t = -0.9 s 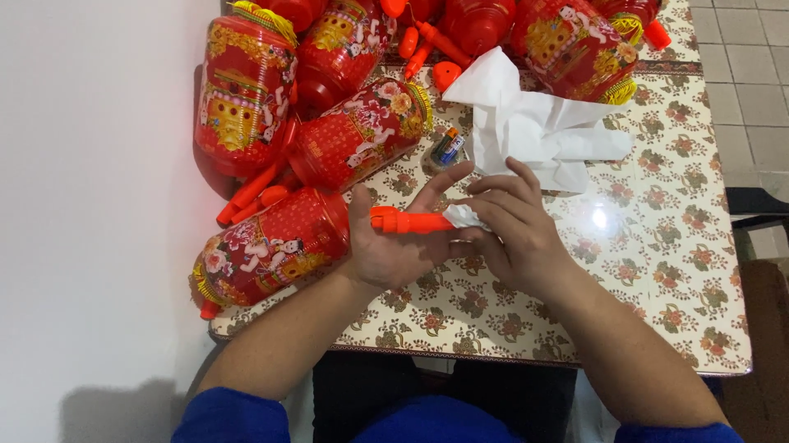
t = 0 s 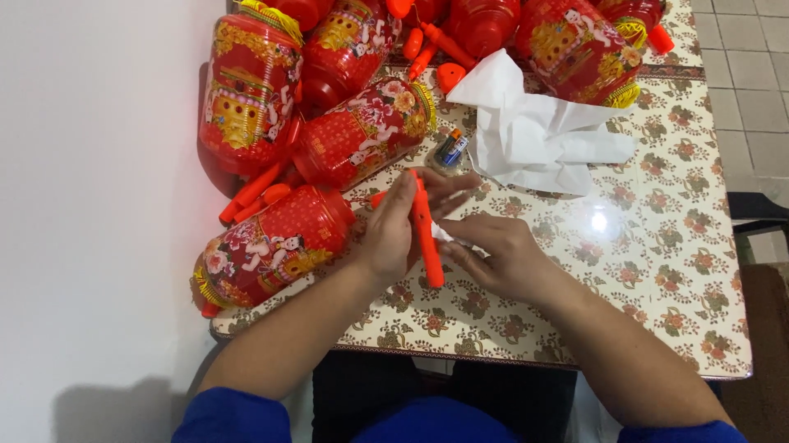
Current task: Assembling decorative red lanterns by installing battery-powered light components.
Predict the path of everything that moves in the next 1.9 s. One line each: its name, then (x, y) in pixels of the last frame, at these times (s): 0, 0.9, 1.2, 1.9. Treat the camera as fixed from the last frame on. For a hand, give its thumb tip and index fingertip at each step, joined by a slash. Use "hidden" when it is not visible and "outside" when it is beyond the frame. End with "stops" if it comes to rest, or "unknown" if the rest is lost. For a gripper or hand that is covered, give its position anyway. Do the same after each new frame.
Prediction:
small white tissue wad: (440, 233) (438, 226) (440, 229) (428, 246)
left hand: (405, 175)/(440, 183) (433, 185)/(472, 190) (430, 191)/(463, 199) (426, 188)/(468, 207)
right hand: (444, 239)/(428, 221) (447, 226)/(441, 219) (440, 223)/(434, 222) (437, 254)/(431, 248)

